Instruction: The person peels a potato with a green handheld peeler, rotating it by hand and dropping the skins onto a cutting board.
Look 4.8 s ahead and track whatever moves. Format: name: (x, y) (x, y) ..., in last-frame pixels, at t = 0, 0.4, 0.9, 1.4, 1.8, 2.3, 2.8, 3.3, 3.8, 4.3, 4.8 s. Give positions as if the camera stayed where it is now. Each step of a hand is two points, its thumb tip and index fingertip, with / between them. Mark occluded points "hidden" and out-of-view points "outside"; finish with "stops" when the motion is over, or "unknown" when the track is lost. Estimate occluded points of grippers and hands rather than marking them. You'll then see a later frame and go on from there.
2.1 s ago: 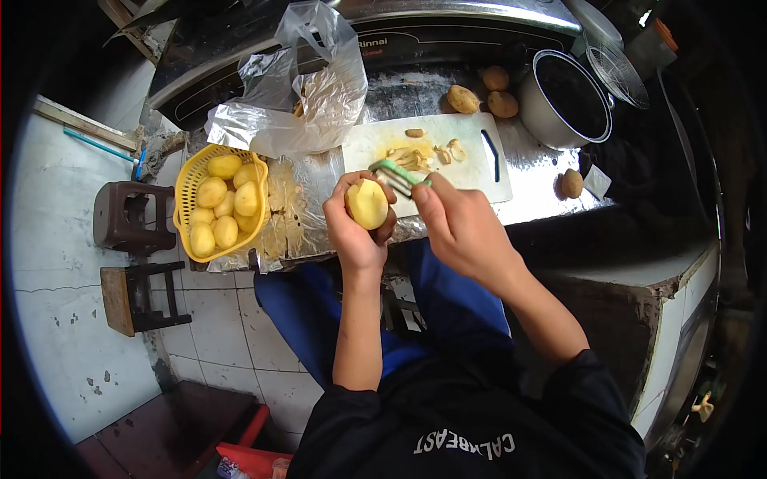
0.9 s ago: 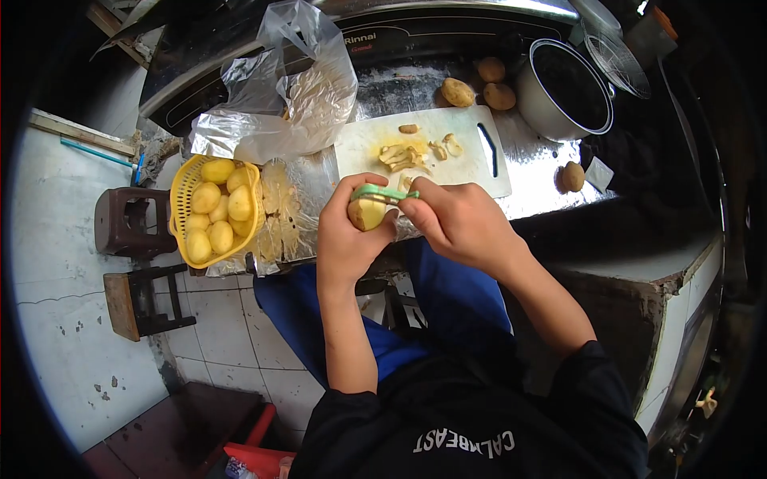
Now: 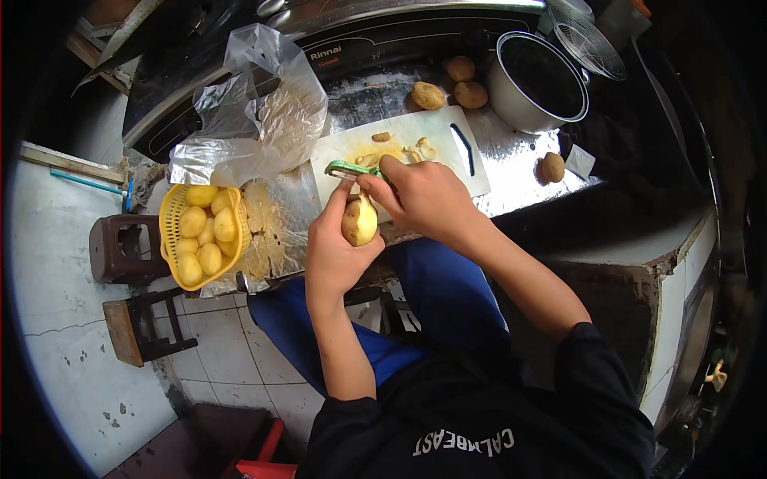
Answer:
partly peeled potato: (360, 222) (361, 207) (364, 228) (336, 213) (327, 225) (319, 248) (318, 258) (338, 211) (339, 208) (339, 219) (341, 208)
green handheld peeler: (357, 171) (365, 176) (382, 180) (356, 216) (346, 237) (336, 231) (328, 236) (373, 162) (348, 218) (371, 161) (346, 216)
left hand: (375, 229)/(356, 178) (384, 226)/(362, 184) (329, 197)/(386, 187) (299, 210)/(323, 183) (286, 224)/(319, 208) (282, 240)/(308, 217) (274, 243)/(297, 211) (305, 201)/(335, 180) (317, 200)/(343, 181) (308, 208)/(342, 177) (303, 202)/(345, 184)
right hand: (362, 190)/(394, 186) (356, 219)/(396, 196) (379, 221)/(373, 214) (369, 239)/(386, 228) (360, 255)/(389, 244) (357, 249)/(389, 246) (344, 257)/(373, 250) (363, 190)/(391, 196) (360, 229)/(392, 225) (378, 174)/(398, 192) (357, 228)/(388, 223)

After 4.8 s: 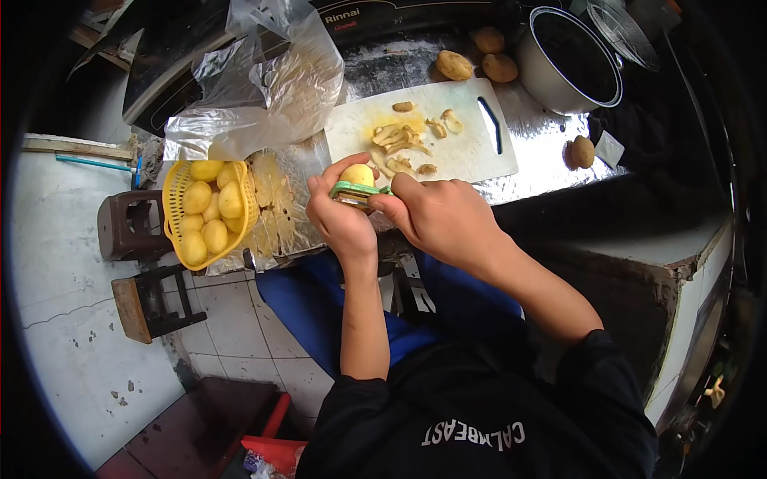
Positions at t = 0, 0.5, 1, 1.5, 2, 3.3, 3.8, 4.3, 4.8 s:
partly peeled potato: (357, 183) (347, 182) (347, 190) (344, 193) (336, 172) (340, 187) (322, 178) (331, 185) (338, 183)
green handheld peeler: (363, 193) (402, 117) (348, 207) (358, 148) (349, 196) (351, 151) (404, 112) (341, 184) (346, 154)
left hand: (315, 176)/(363, 157) (311, 165)/(354, 152) (318, 175)/(348, 165) (310, 168)/(340, 153) (303, 154)/(334, 140) (302, 173)/(339, 136) (290, 167)/(315, 137) (303, 173)/(330, 162) (308, 166)/(342, 143)
right hand: (375, 206)/(409, 201) (395, 142)/(431, 144) (357, 223)/(392, 205) (365, 169)/(395, 174) (361, 210)/(393, 199) (357, 170)/(387, 171) (395, 132)/(430, 142) (351, 202)/(384, 193) (355, 172)/(394, 139)

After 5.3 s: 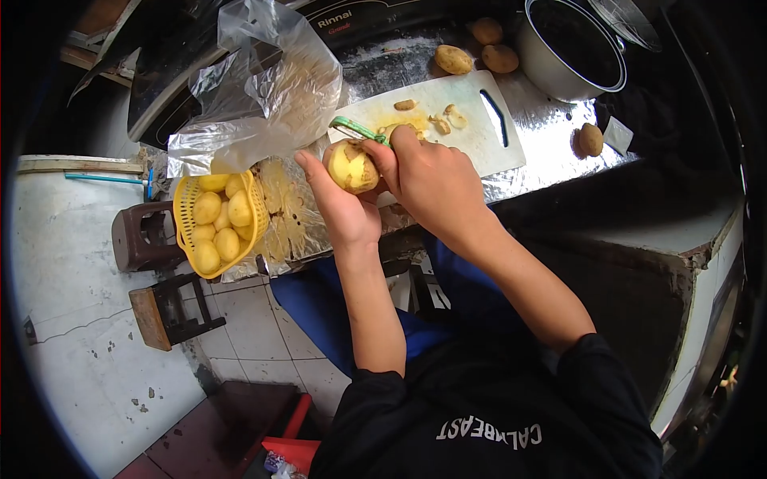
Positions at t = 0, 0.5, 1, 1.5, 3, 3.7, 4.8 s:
partly peeled potato: (354, 166) (360, 193) (345, 163) (343, 180) (342, 164) (340, 171) (337, 173)
green handheld peeler: (362, 132) (364, 150) (388, 98) (352, 156) (394, 106) (389, 98) (384, 110)
left hand: (296, 155)/(356, 133) (306, 161)/(353, 150) (307, 148)/(350, 131) (307, 165)/(344, 140) (296, 151)/(340, 125) (286, 156)/(334, 124) (295, 163)/(333, 148)
right hand: (367, 152)/(405, 159) (375, 167)/(413, 172) (392, 117)/(426, 130) (365, 171)/(402, 173) (389, 124)/(423, 137) (367, 142)/(374, 144) (381, 129)/(417, 134)

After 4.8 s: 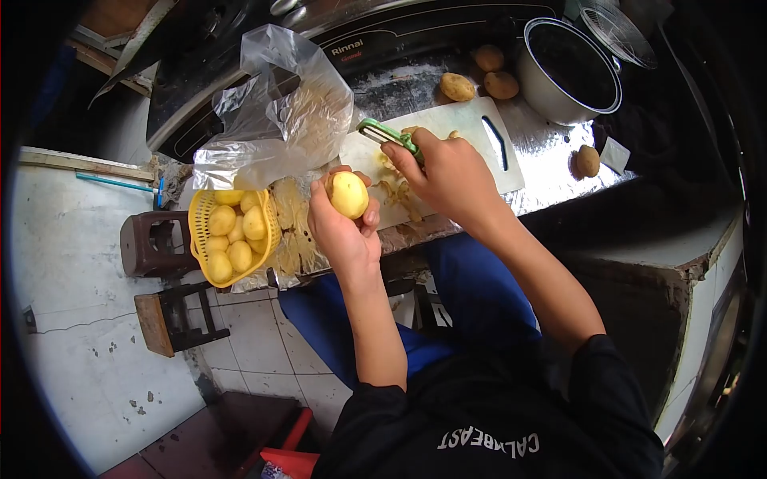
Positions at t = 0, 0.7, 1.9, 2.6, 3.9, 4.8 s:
partly peeled potato: (348, 194) (365, 199) (345, 238) (338, 210) (315, 239) (308, 258)
green handheld peeler: (392, 137) (391, 155) (342, 187) (404, 123) (328, 199) (332, 209)
left hand: (309, 183)/(344, 171) (315, 192)/(353, 159) (287, 239)/(322, 204) (287, 191)/(341, 178) (281, 251)/(292, 216) (286, 282)/(274, 243)
right hand: (389, 155)/(422, 159) (386, 185)/(392, 188) (359, 217)/(392, 214) (391, 158)/(403, 148) (338, 236)/(361, 235) (333, 232)/(350, 279)

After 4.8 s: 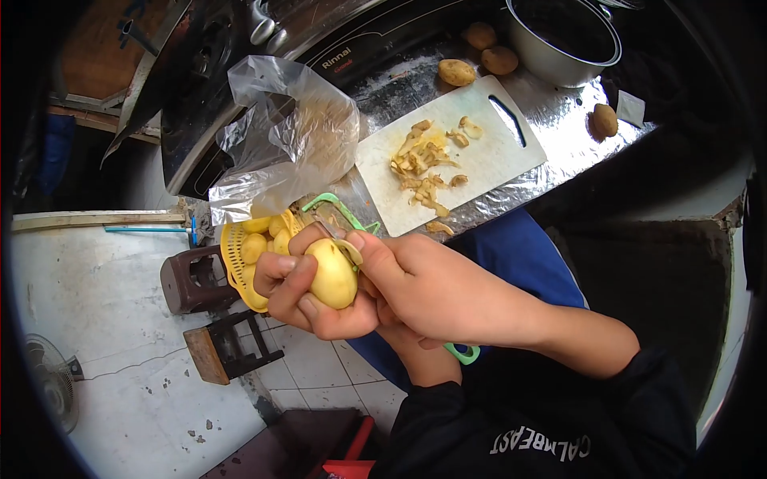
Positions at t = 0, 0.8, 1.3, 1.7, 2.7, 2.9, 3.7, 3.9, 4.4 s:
partly peeled potato: (331, 273) (354, 263) (360, 225) (378, 239) (388, 251) (396, 247) (384, 241) (383, 242) (371, 272)
green handheld peeler: (344, 220) (373, 204) (385, 168) (393, 236) (403, 240) (408, 231) (427, 108) (417, 152) (404, 192)
left hand: (311, 299)/(296, 263) (299, 275)/(316, 237) (316, 219)/(340, 184) (327, 224)/(371, 206) (338, 233)/(386, 221) (350, 229)/(401, 213) (335, 248)/(358, 214) (335, 253)/(354, 221) (333, 302)/(339, 263)
right hand: (345, 244)/(376, 287) (392, 230)/(409, 243) (402, 186)/(439, 183) (410, 248)/(432, 211) (411, 246)/(442, 206) (418, 246)/(449, 204) (414, 136)/(449, 145) (428, 168)/(454, 185) (420, 214)/(443, 229)

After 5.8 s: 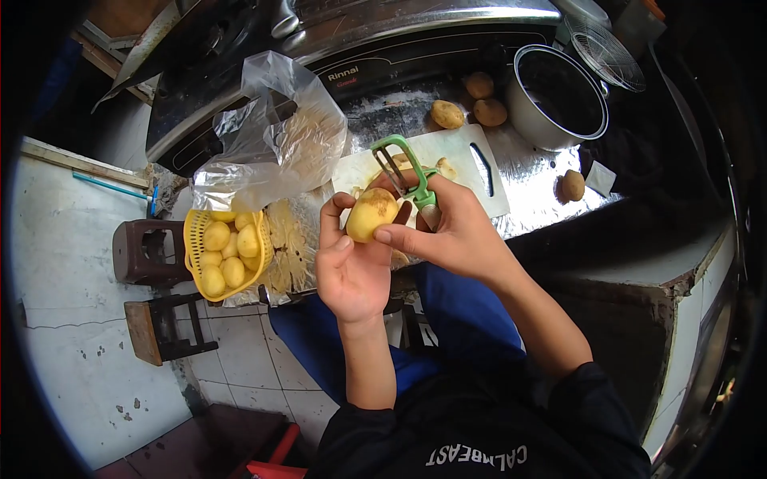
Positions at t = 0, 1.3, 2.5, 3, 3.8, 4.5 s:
partly peeled potato: (372, 214) (343, 259) (356, 299) (348, 242) (344, 239) (334, 238)
green handheld peeler: (406, 174) (359, 263) (362, 276) (387, 165) (353, 230) (387, 171)
left hand: (328, 238)/(349, 188) (281, 270)/(336, 232) (295, 266)/(362, 256) (300, 220)/(353, 206) (292, 231)/(335, 211) (285, 225)/(317, 210)
right hand: (383, 236)/(403, 204) (367, 285)/(399, 273) (372, 293)/(414, 276) (377, 191)/(412, 194) (361, 244)/(397, 248) (368, 208)/(373, 208)

